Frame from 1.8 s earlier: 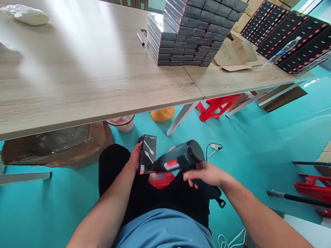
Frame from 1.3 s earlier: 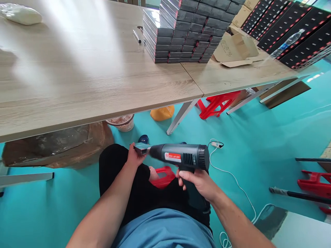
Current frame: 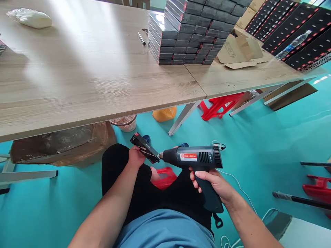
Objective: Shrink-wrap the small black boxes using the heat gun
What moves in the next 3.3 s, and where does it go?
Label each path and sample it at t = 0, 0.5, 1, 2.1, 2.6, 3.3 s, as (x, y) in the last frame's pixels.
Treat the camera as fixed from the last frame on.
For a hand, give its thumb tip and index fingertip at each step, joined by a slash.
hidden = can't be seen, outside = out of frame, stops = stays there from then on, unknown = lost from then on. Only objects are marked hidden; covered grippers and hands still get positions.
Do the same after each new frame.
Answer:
heat gun: (196, 158) (184, 157) (179, 168) (194, 158) (187, 148) (194, 145)
small black cable box: (145, 148) (143, 147) (143, 155) (155, 147) (155, 148) (154, 151)
left hand: (140, 146)/(140, 143) (141, 146)/(143, 142) (141, 140)/(154, 142) (152, 152)/(154, 146) (150, 153)/(156, 147) (150, 151)/(152, 146)
right hand: (194, 172)/(189, 171) (184, 175)/(183, 176) (185, 187)/(187, 187) (191, 175)/(187, 172) (183, 164)/(181, 165) (188, 160)/(185, 160)

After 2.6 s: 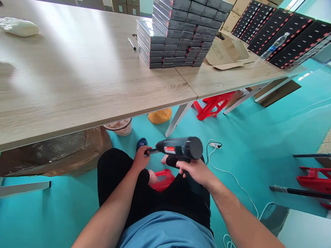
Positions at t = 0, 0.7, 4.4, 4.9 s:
heat gun: (182, 149) (189, 146) (202, 151) (212, 151)
small black cable box: (152, 151) (151, 153) (148, 25) (148, 25)
small black cable box: hidden hidden (157, 143) (165, 153)
left hand: (148, 156)/(153, 149) (147, 154)/(149, 149) (161, 148)/(158, 145) (162, 157)/(161, 154)
right hand: (178, 165)/(177, 166) (183, 160)/(181, 161) (202, 158)/(197, 159) (212, 165)/(207, 164)

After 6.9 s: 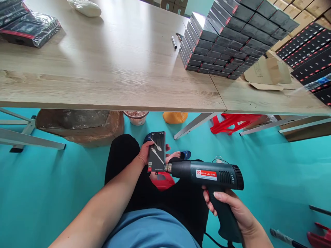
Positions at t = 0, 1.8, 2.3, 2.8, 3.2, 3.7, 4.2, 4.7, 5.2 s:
heat gun: (214, 176) (195, 161) (200, 168) (209, 157) (195, 159) (190, 160) (198, 144) (204, 142) (211, 145)
right hand: (213, 192)/(204, 187) (192, 176)/(191, 178) (196, 181)/(190, 177) (204, 164)/(199, 163) (192, 174)/(188, 173) (187, 176)/(188, 179) (190, 157)/(188, 160) (191, 154)/(189, 157) (203, 155)/(200, 155)

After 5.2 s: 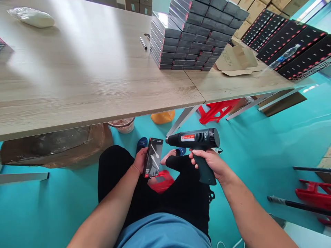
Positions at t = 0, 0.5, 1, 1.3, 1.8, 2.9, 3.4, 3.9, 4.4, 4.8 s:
heat gun: (198, 139) (187, 161) (182, 161) (179, 158) (188, 149) (182, 168) (197, 156) (186, 157) (197, 153) (195, 153)
small black cable box: (154, 158) (152, 158) (151, 155) (151, 154) (152, 155) (146, 149) (145, 148) (140, 148) (147, 149) (146, 148)
right hand: (192, 151)/(190, 151) (189, 179)/(190, 180) (179, 178)/(179, 180) (176, 174)/(177, 176) (184, 170)/(185, 173) (181, 187)/(181, 191) (189, 170)/(185, 171) (182, 170)/(179, 171) (186, 164)/(184, 166) (191, 165)/(186, 164)

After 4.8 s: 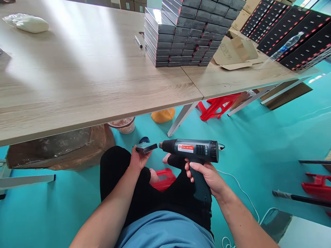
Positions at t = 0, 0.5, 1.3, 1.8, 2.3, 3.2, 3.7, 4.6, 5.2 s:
heat gun: (194, 150) (197, 162) (190, 154) (183, 134) (195, 168) (200, 151) (177, 164) (177, 140) (183, 157)
small black cable box: (146, 147) (146, 149) (151, 154) (152, 157) (146, 154) (152, 159) (152, 155) (151, 160) (150, 154)
left hand: (138, 145)/(143, 142) (143, 150)/(143, 146) (148, 153)/(149, 150) (151, 155)/(151, 152) (141, 143)/(150, 142) (150, 148)/(159, 151) (150, 147)/(157, 148) (149, 146)/(158, 147) (147, 145)/(157, 145)
right hand: (190, 162)/(186, 161) (195, 176)/(190, 174) (184, 168)/(181, 169) (179, 150)/(178, 153) (194, 185)/(190, 185) (197, 160)/(192, 159) (178, 181)/(180, 182) (178, 156)/(179, 159) (186, 175)/(187, 175)

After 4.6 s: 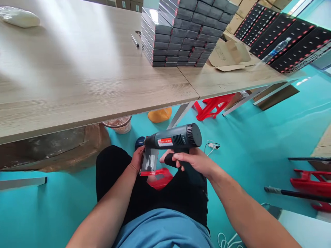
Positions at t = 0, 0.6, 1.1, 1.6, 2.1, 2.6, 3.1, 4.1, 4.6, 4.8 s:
heat gun: (177, 138) (182, 156) (189, 160) (183, 160) (192, 153) (192, 153) (194, 159) (194, 151) (190, 141) (187, 160)
small black cable box: (149, 159) (149, 153) (149, 152) (142, 150) (145, 149) (142, 147) (144, 149) (153, 157) (153, 160) (151, 156)
left hand: (148, 146)/(157, 147) (146, 145)/(156, 145) (142, 143)/(153, 143) (134, 146)/(140, 145) (137, 145)/(142, 143) (137, 146)/(141, 141) (141, 148)/(141, 146) (149, 155)/(149, 151) (150, 157)/(151, 152) (148, 155)/(148, 150)
right hand: (178, 154)/(178, 158) (185, 173)/(186, 173) (186, 180)/(187, 183) (180, 175)/(178, 174) (184, 167)/(180, 168) (190, 166)/(185, 164) (192, 173)/(188, 172) (190, 164)/(185, 164) (187, 155)/(184, 156) (186, 178)/(187, 180)

